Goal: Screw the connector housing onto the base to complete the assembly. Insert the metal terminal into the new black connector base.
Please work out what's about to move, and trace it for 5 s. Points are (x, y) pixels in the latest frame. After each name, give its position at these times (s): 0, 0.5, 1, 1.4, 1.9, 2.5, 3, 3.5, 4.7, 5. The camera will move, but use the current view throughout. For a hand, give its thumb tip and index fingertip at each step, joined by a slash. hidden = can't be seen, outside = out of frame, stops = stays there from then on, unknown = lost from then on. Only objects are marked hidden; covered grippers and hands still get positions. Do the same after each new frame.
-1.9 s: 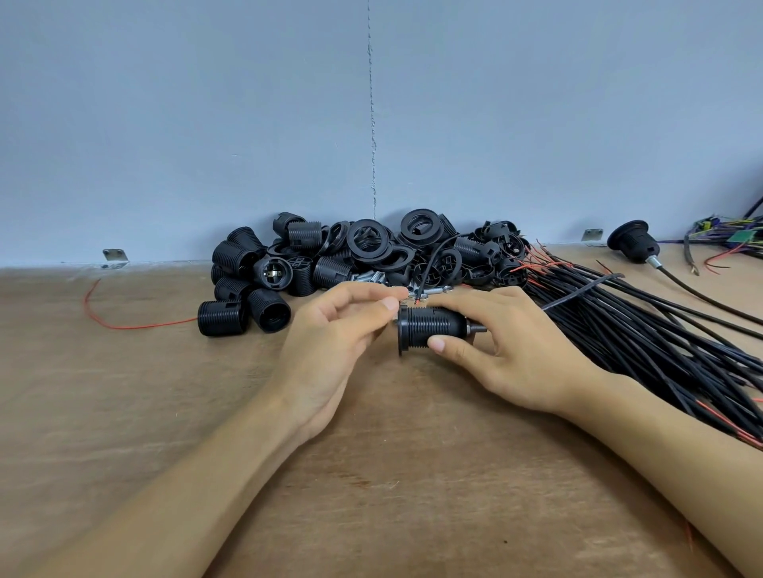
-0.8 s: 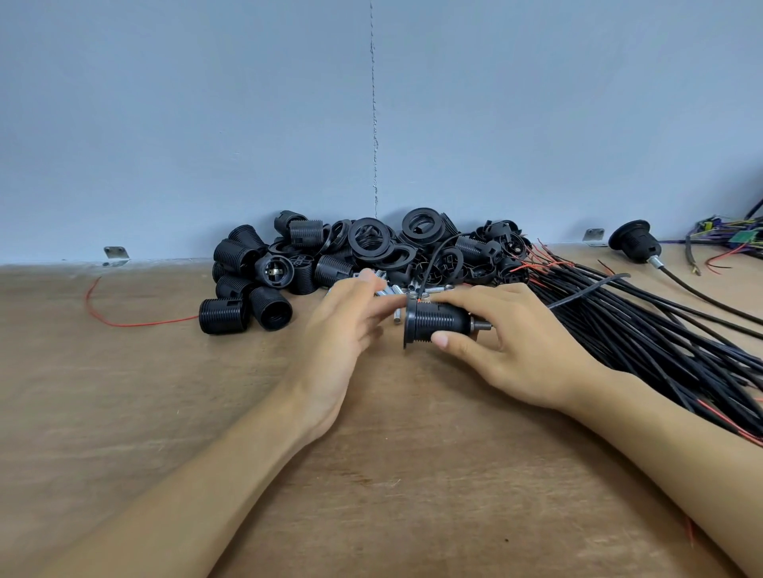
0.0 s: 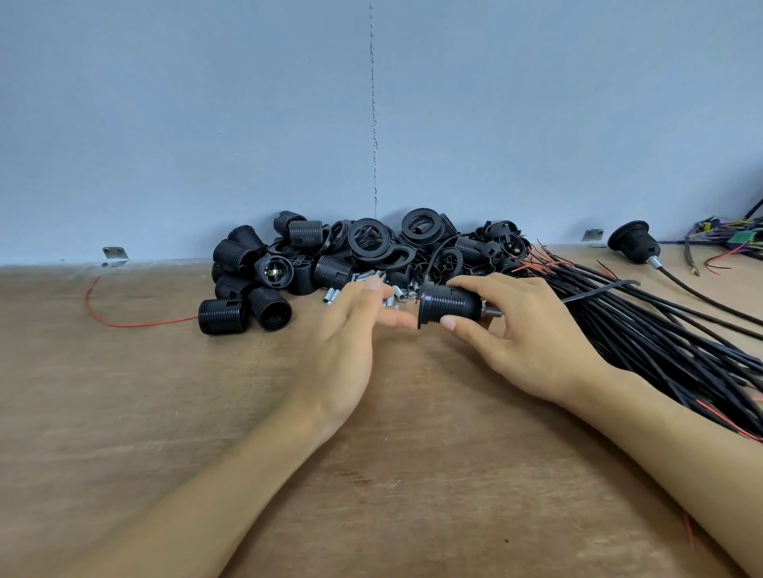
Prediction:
black lamp socket with flange ring and cord: (451, 305) (451, 291) (447, 254) (544, 194) (551, 214) (563, 245) stops
silver threaded metal tube: hidden hidden hidden hidden hidden (396, 312) (396, 310) (417, 325) (416, 329) (417, 333)
small silver hex nut: hidden hidden hidden hidden hidden hidden hidden (367, 335) (404, 330) (406, 336)
left hand: (374, 278)/(406, 296) (379, 279)/(407, 287) (403, 298)/(430, 329) (402, 301)/(429, 334) (418, 314)/(433, 328) (350, 326)/(355, 304) (335, 323)/(326, 304) (364, 333)/(370, 322) (403, 336)/(410, 317) (408, 345)/(411, 324)
right hand: (446, 319)/(448, 286) (449, 310)/(447, 265) (469, 260)/(455, 231) (547, 205)/(563, 179) (549, 225)/(551, 216) (413, 303)/(412, 296) (386, 313)/(390, 303) (415, 331)/(413, 314) (417, 337)/(417, 328) (420, 340)/(420, 330)

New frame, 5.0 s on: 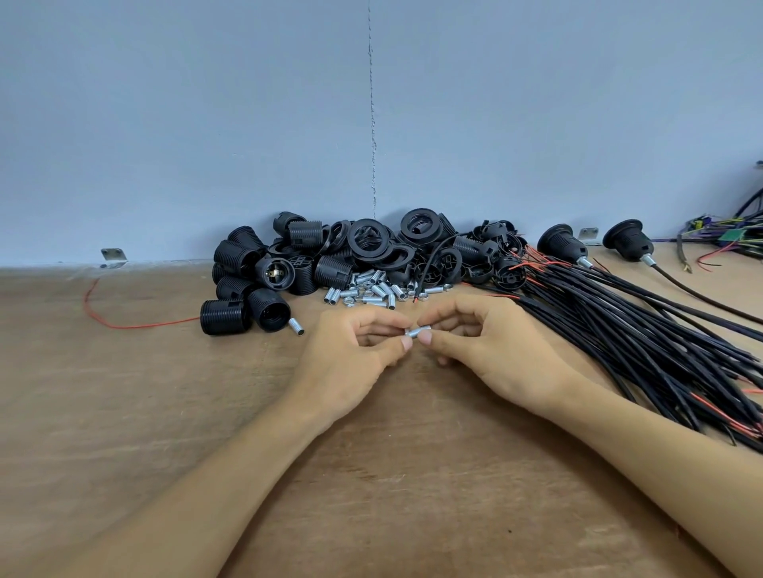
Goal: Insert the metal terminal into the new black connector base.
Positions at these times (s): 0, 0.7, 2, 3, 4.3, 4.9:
silver threaded metal tube: (418, 331) (415, 324) (427, 326) (420, 325) (427, 321) (444, 312)
small silver hex nut: (408, 334) (408, 324) (416, 324) (414, 325) (423, 321) (442, 312)
left hand: (409, 343)/(412, 322) (414, 338)/(409, 316) (423, 335)/(416, 303) (417, 336)/(418, 300) (406, 344)/(417, 294) (402, 346)/(421, 333)
right hand: (421, 338)/(421, 328) (423, 312)/(425, 334) (433, 298)/(438, 348) (428, 315)/(425, 325) (434, 309)/(431, 318) (452, 304)/(437, 308)

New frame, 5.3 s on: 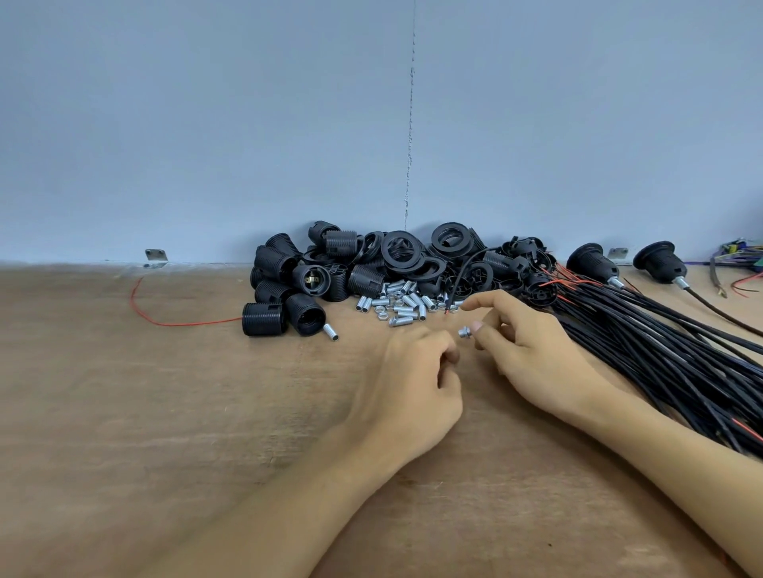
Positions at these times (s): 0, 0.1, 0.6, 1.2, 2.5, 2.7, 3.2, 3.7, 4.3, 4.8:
silver threaded metal tube: (466, 331) (464, 335) (460, 344) (486, 314) hidden hidden hidden hidden hidden hidden
black dome-shaped connector base: hidden hidden hidden hidden (464, 296) (448, 311) (447, 309) (442, 317) (445, 323) (448, 321)
silver threaded metal tube: (330, 331) (330, 331) hidden hidden (492, 346) (485, 349) (470, 356) hidden hidden hidden
left hand: (443, 362)/(455, 355) (431, 355)/(434, 335) (422, 339)/(413, 320) (390, 332)/(400, 335) (504, 384)/(512, 368) (493, 371)/(487, 356) (456, 356)/(458, 357) (386, 309)/(385, 298) (413, 332)/(418, 331) (399, 334)/(412, 331)
right hand: (473, 324)/(461, 309) (470, 326)/(460, 306) (465, 334)/(454, 315) (482, 311)/(470, 302) (483, 292)/(487, 301) (460, 307)/(458, 316) (458, 305)/(459, 318) (453, 309)/(454, 319) (455, 313)/(461, 324) (458, 312)/(460, 322)

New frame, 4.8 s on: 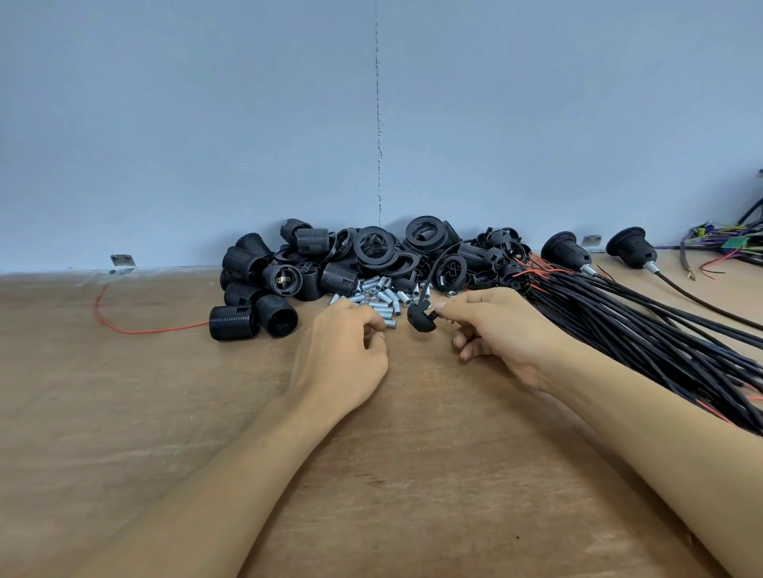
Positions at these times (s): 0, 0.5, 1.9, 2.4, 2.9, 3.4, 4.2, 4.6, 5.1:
black dome-shaped connector base: (421, 316) (418, 316) (416, 326) (431, 295) (401, 310) (402, 311) (404, 311) (412, 306) (420, 305)
left hand: (373, 331)/(385, 327) (400, 343)/(394, 336) (358, 295)/(376, 289) (448, 313)/(433, 276) (411, 321)/(409, 287) (423, 319)/(417, 303) (428, 325)/(415, 289) (414, 306)/(423, 280) (423, 322)/(421, 289)
right hand: (430, 306)/(433, 316) (428, 310)/(426, 313) (427, 304)/(432, 318) (436, 301)/(432, 309) (429, 310)/(431, 303) (432, 312)/(428, 303) (432, 310)/(427, 304) (433, 306)/(433, 305) (441, 283)/(453, 333)

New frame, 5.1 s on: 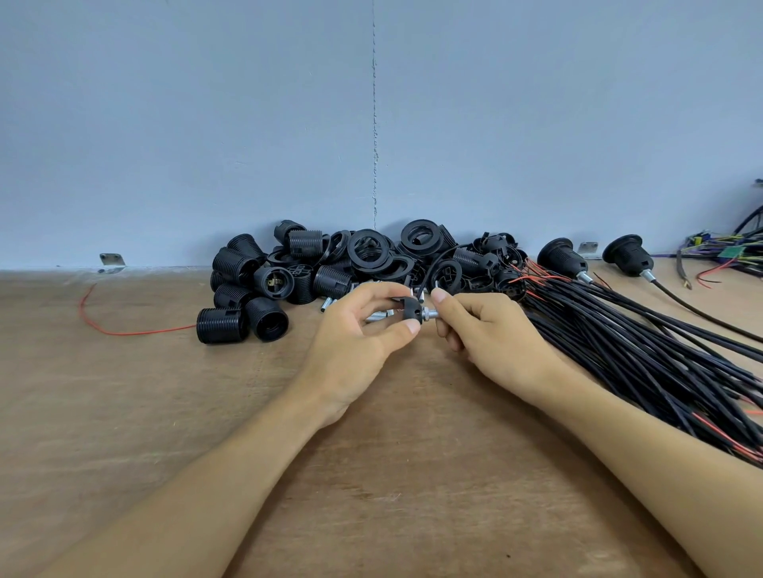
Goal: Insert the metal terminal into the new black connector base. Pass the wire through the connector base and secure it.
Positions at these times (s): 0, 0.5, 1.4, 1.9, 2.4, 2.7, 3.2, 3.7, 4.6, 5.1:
silver threaded metal tube: (430, 313) (435, 311) (431, 312) (439, 319) (441, 314) (448, 325) (432, 317) (434, 316) hidden hidden
small silver hex nut: (426, 313) (430, 311) (428, 313) (432, 319) (433, 315) (447, 326) (430, 317) (433, 316) hidden hidden
black dome-shaped connector base: (412, 311) (416, 310) (415, 311) (419, 315) (419, 316) (430, 326) (419, 321) (420, 314) (403, 326) (400, 328)
left hand: (415, 328)/(414, 294) (424, 327)/(418, 293) (421, 332)/(413, 297) (421, 323)/(414, 300) (427, 321)/(416, 304) (437, 329)/(426, 315) (421, 310)/(417, 313) (425, 333)/(421, 296) (423, 331)/(428, 288) (416, 339)/(433, 310)
right hand: (435, 288)/(446, 340) (433, 286)/(435, 307) (438, 288)/(441, 321) (441, 284)/(445, 332) (444, 283)/(443, 328) (438, 291)/(462, 333) (433, 300)/(447, 334) (432, 294)/(458, 335) (526, 314)/(528, 305) (483, 278)/(481, 269)

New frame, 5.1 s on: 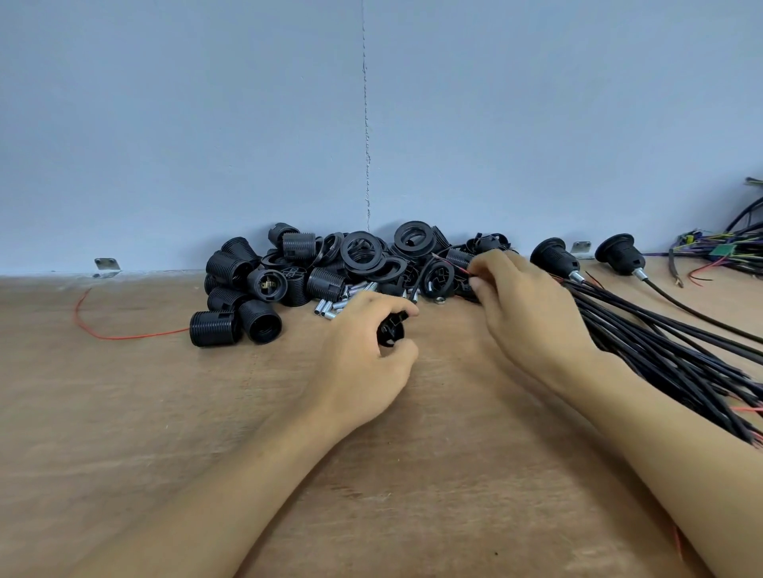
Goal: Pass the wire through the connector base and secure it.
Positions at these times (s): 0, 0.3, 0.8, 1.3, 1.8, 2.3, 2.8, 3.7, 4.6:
silver threaded metal tube: hidden hidden hidden hidden hidden hidden (416, 329) (387, 309) (432, 332)
small silver hex nut: hidden hidden hidden hidden hidden hidden (413, 323) hidden (427, 332)
black dome-shaped connector base: (391, 329) (378, 321) (393, 334) (408, 346) (407, 335) (417, 321) (409, 306) hidden (412, 331)
black cable with red and black leads: (467, 273) (415, 308) (442, 278) (505, 253) (509, 222) (482, 212) (396, 240) (484, 295) (555, 321)
left hand: (408, 340)/(424, 311) (405, 293)/(416, 328) (369, 286)/(366, 293) (439, 362)/(429, 329) (445, 345)/(416, 313) (457, 313)/(447, 304) (418, 295)/(426, 287) (374, 293)/(355, 299) (425, 343)/(397, 337)
right hand: (474, 279)/(472, 270) (417, 314)/(409, 299) (455, 280)/(455, 306) (494, 242)/(477, 271) (468, 245)/(455, 277) (429, 265)/(433, 301) (420, 293)/(403, 275) (532, 306)/(515, 293) (460, 328)/(448, 313)

